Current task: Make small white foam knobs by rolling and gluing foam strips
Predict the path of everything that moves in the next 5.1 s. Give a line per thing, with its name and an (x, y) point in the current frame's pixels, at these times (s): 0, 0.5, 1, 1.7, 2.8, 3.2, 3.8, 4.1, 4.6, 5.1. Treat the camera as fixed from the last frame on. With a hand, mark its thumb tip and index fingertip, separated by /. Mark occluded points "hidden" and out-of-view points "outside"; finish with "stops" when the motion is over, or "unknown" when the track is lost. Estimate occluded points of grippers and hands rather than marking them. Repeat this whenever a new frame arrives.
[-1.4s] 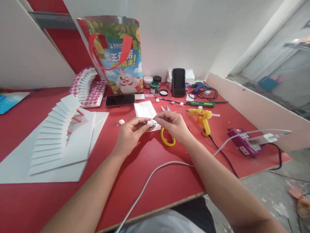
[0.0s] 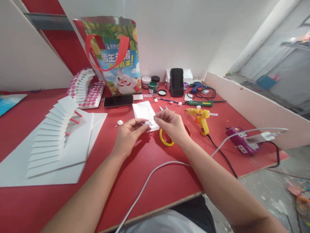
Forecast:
small white rolled foam strip: (148, 123) (147, 123) (144, 120) (141, 119) (142, 119) (142, 119) (140, 118) (142, 118) stops
yellow hot glue gun: (201, 117) (201, 117) (200, 109) (167, 122) (168, 123) (169, 123) (181, 117) (202, 115) (204, 117) (203, 117)
left hand: (150, 123)/(147, 121) (149, 124)/(146, 121) (146, 121)/(143, 118) (144, 120)/(141, 117) (145, 121)/(141, 117) (145, 121)/(141, 117) (141, 118)/(138, 115) (142, 119)/(140, 116) (142, 119)/(142, 116) (143, 120)/(142, 115)
right hand: (154, 119)/(157, 120) (201, 127)/(212, 138) (190, 116)/(191, 116) (162, 129)/(167, 137) (162, 129)/(171, 138) (163, 129)/(169, 138) (173, 123)/(175, 130) (194, 118)/(198, 126) (200, 129)/(209, 125) (158, 119)/(146, 112)

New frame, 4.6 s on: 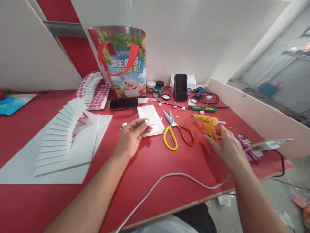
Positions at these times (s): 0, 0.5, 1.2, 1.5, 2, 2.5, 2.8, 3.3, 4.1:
small white rolled foam strip: (147, 123) (149, 124) (149, 124) (150, 125) (150, 126) (151, 124) (152, 125) (154, 127) (154, 131)
left hand: (149, 123)/(147, 120) (149, 124)/(148, 119) (151, 124)/(149, 121) (151, 125)/(149, 123) (151, 126)/(149, 125) (151, 126)/(149, 122) (152, 127)/(151, 122) (153, 127)/(152, 125) (158, 132)/(156, 127)
right hand: (204, 134)/(212, 131) (163, 124)/(152, 116) (161, 130)/(150, 122) (159, 132)/(150, 123) (158, 133)/(150, 124) (163, 130)/(155, 125) (162, 122)/(168, 128) (159, 124)/(164, 130) (154, 129)/(161, 132)

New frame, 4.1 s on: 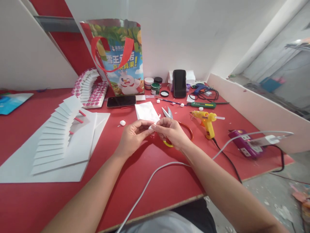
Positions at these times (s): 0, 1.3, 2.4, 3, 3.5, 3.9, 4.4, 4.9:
small white rolled foam strip: (152, 127) (146, 120) (146, 124) (148, 123) stops
scissors with yellow and red handles: (171, 127) (181, 125) (166, 137) (166, 137) (166, 137) (166, 137) (168, 136) (179, 127)
left hand: (156, 129)/(154, 124) (144, 121)/(144, 118) (152, 125)/(149, 121) (152, 125)/(150, 122) (152, 125)/(149, 124) (153, 125)/(149, 124) (151, 125)/(148, 121) (151, 125)/(152, 120)
right hand: (151, 126)/(159, 128) (179, 131)/(179, 123) (156, 146)/(163, 130) (156, 144)/(163, 130) (157, 142)/(163, 130) (158, 142)/(163, 130) (158, 139)/(163, 131) (167, 131)/(176, 121)

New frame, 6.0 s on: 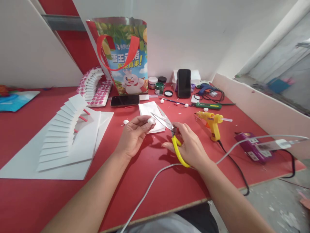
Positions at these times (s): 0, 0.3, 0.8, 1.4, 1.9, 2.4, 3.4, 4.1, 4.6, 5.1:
small white rolled foam strip: (152, 121) (151, 121) (149, 120) (151, 122) (151, 121) (151, 122) (150, 122) (151, 122) (154, 123) (156, 126)
scissors with yellow and red handles: (174, 136) (172, 137) (175, 135) (172, 136) (173, 136) (187, 126) (171, 137) (171, 137) (182, 129) (179, 132)
left hand: (153, 124)/(150, 118) (152, 124)/(149, 117) (149, 118)/(148, 119) (151, 123)/(150, 121) (150, 122)/(149, 119) (150, 120)/(150, 122) (147, 122)/(149, 121) (147, 122)/(149, 122) (153, 126)/(153, 120) (158, 129)/(157, 122)
right hand: (163, 143)/(171, 127) (160, 146)/(168, 129) (163, 144)/(171, 127) (162, 143)/(169, 127) (162, 143)/(170, 129) (185, 120)/(177, 125) (164, 145)/(170, 130) (166, 142)/(171, 132) (183, 132)/(186, 127) (181, 137)/(185, 134)

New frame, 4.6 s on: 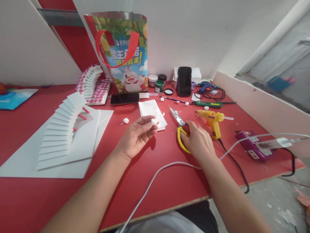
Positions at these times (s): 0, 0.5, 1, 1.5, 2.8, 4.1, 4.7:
left hand: (153, 124)/(153, 118) (158, 127)/(157, 121) (160, 126)/(158, 119) (161, 129)/(160, 124) (157, 125)/(156, 120) (161, 125)/(159, 124) (159, 127)/(157, 124)
right hand: (183, 131)/(186, 125) (181, 135)/(185, 133) (160, 127)/(158, 124) (161, 129)/(160, 128) (158, 129)/(161, 128) (157, 125)/(159, 124) (163, 128)/(155, 126)

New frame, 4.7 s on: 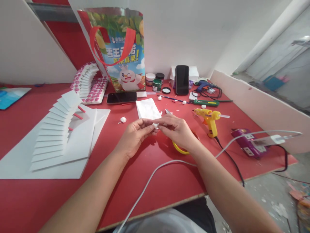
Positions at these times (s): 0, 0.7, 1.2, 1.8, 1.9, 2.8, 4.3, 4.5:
scissors with yellow and red handles: (176, 131) (177, 128) (183, 135) (173, 142) (173, 142) (173, 140) (176, 141) (176, 141)
left hand: (156, 125)/(154, 123) (153, 124)/(152, 120) (152, 122)/(151, 117) (154, 124)/(153, 119) (155, 124)/(153, 120) (153, 124)/(151, 121) (155, 127)/(155, 122) (155, 127)/(155, 122)
right hand: (160, 126)/(152, 124) (181, 138)/(184, 132) (175, 146)/(182, 131) (164, 155)/(171, 134) (164, 153)/(172, 135) (168, 147)/(172, 135) stops

